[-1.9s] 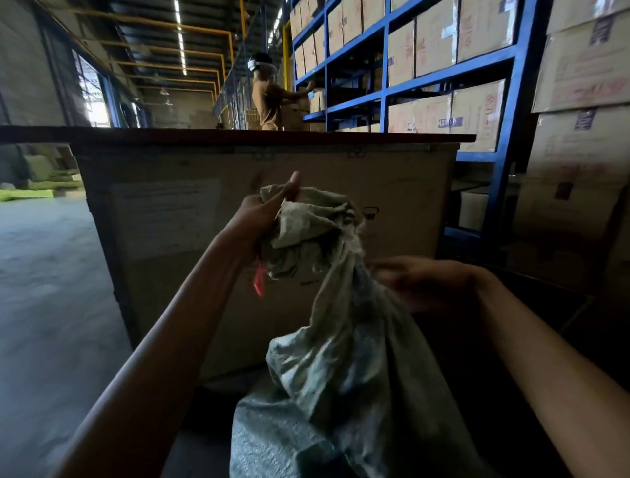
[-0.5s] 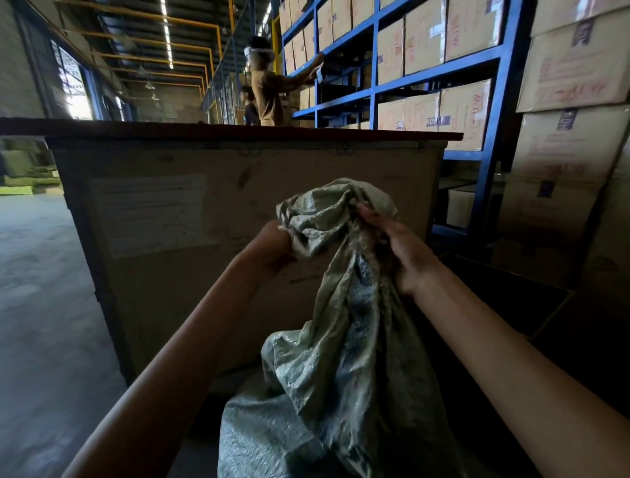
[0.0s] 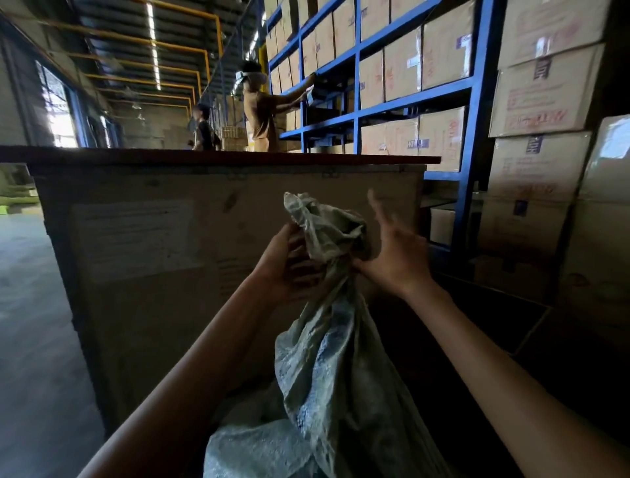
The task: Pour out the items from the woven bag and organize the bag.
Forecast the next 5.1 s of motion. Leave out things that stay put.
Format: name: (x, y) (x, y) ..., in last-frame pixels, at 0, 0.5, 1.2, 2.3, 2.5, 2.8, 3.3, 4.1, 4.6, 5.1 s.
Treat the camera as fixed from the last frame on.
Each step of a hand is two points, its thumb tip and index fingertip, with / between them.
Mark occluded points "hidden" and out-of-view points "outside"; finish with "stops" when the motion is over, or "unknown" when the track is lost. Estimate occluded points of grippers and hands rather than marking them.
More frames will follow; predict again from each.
pale green woven bag: (330, 365) (346, 367) (352, 397) (330, 391) (334, 403) (338, 419) (337, 403) (326, 363) (333, 352) (332, 321)
left hand: (304, 221)/(324, 243) (382, 278)/(327, 255) (394, 323)/(392, 308) (365, 303)/(348, 305) (387, 325)/(361, 331) (410, 322)/(395, 331) (401, 310)/(362, 331) (329, 225)/(329, 255) (275, 244)/(283, 263) (274, 276)/(276, 272)
right hand: (339, 255)/(378, 189) (384, 229)/(383, 236) (425, 247)/(438, 249) (353, 274)/(365, 248) (393, 244)/(404, 264) (415, 240)/(419, 266) (433, 238)/(441, 273) (341, 241)/(355, 278) (390, 231)/(398, 229) (393, 213)/(395, 201)

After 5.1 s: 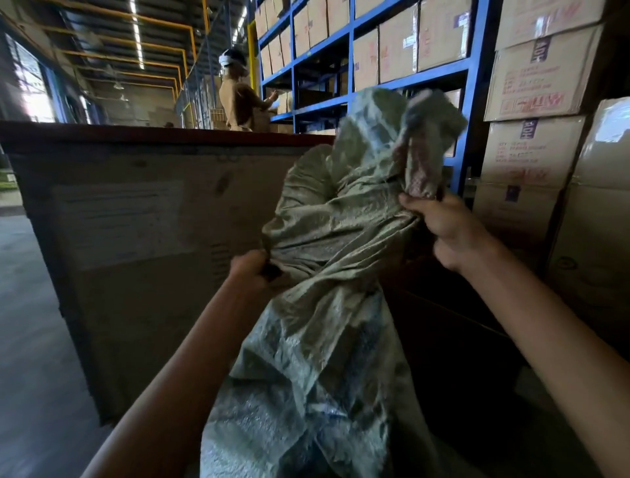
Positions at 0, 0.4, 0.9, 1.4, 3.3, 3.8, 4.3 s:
pale green woven bag: (330, 306) (342, 327) (343, 289) (335, 321) (350, 333) (413, 57) outside
left hand: (270, 261)/(272, 257) (335, 214)/(341, 242) (319, 226)/(332, 233) (297, 242)/(298, 254) (312, 272)/(313, 256) (248, 18)/(265, 40) unknown
right hand: (393, 195)/(395, 183) (388, 170)/(370, 179) (377, 213)/(369, 224) (414, 233)/(407, 233) unknown

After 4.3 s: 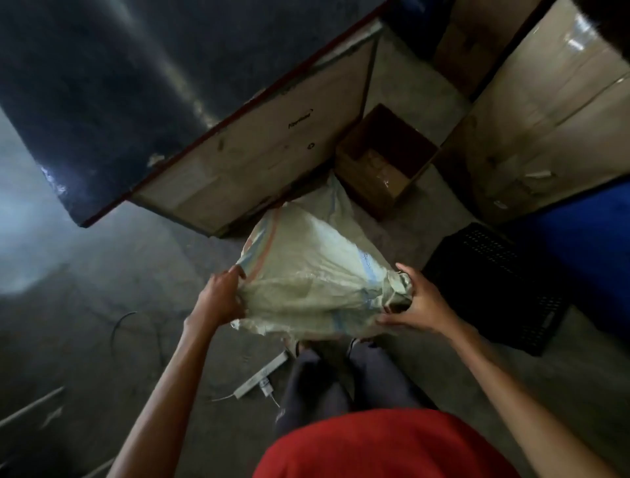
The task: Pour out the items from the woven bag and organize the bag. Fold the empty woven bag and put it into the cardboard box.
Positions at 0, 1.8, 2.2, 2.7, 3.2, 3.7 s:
pale green woven bag: (315, 271) hidden hidden hidden (627, 344) (514, 296)

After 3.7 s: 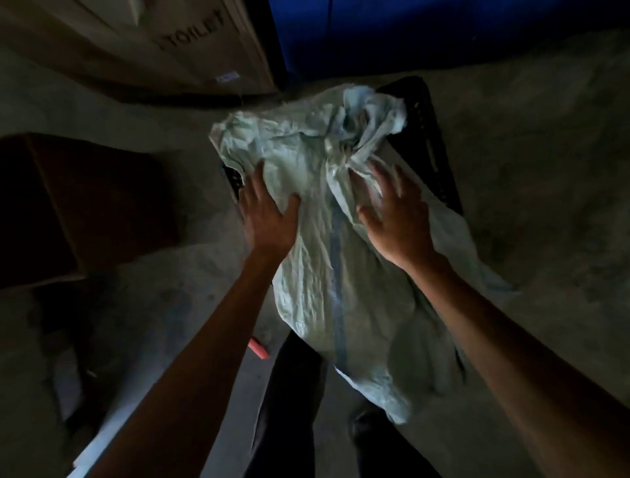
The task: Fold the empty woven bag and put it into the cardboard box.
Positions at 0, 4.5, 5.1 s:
pale green woven bag: (340, 246) outside hidden
left hand: (296, 191)/(257, 166) outside unknown
right hand: (358, 205)/(374, 160) outside unknown

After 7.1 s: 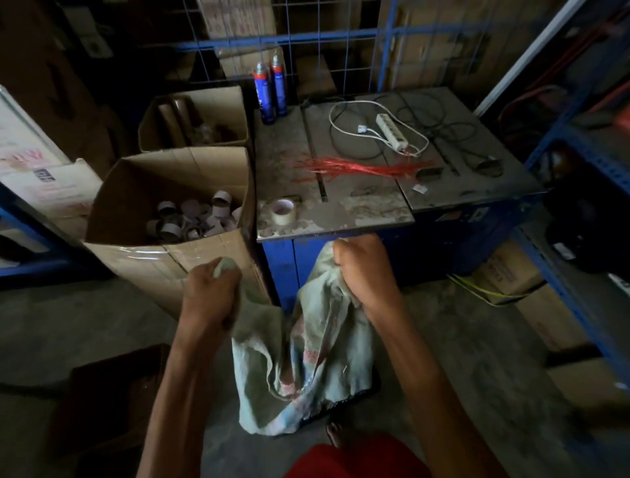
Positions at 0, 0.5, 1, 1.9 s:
pale green woven bag: (305, 355) (268, 295) (268, 301) (303, 267)
right hand: (337, 248)/(343, 263) (317, 113)/(307, 134) (333, 54)/(327, 77) (320, 238)/(335, 233)

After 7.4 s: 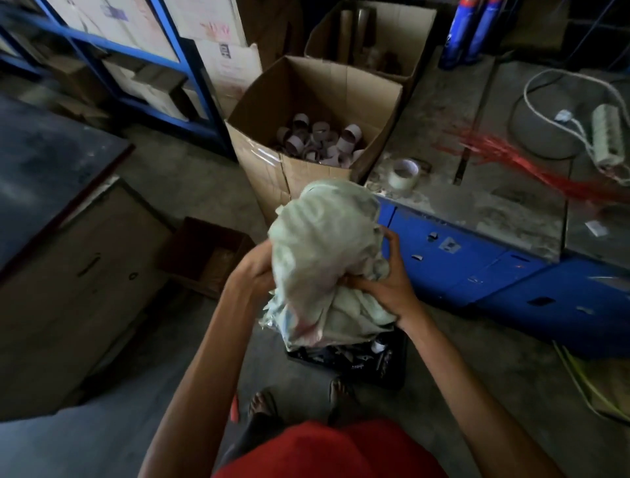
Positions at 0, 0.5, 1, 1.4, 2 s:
pale green woven bag: (325, 264) (253, 247) (98, 262) (126, 225) (198, 252)
left hand: (294, 246)/(307, 242) (225, 260)/(231, 251) (76, 284)/(89, 267) (108, 230)/(116, 234) (187, 243)/(182, 250)
right hand: (340, 277)/(371, 227) (270, 260)/(288, 222) (107, 271)/(126, 225) (135, 229)/(145, 203) (208, 240)/(219, 228)

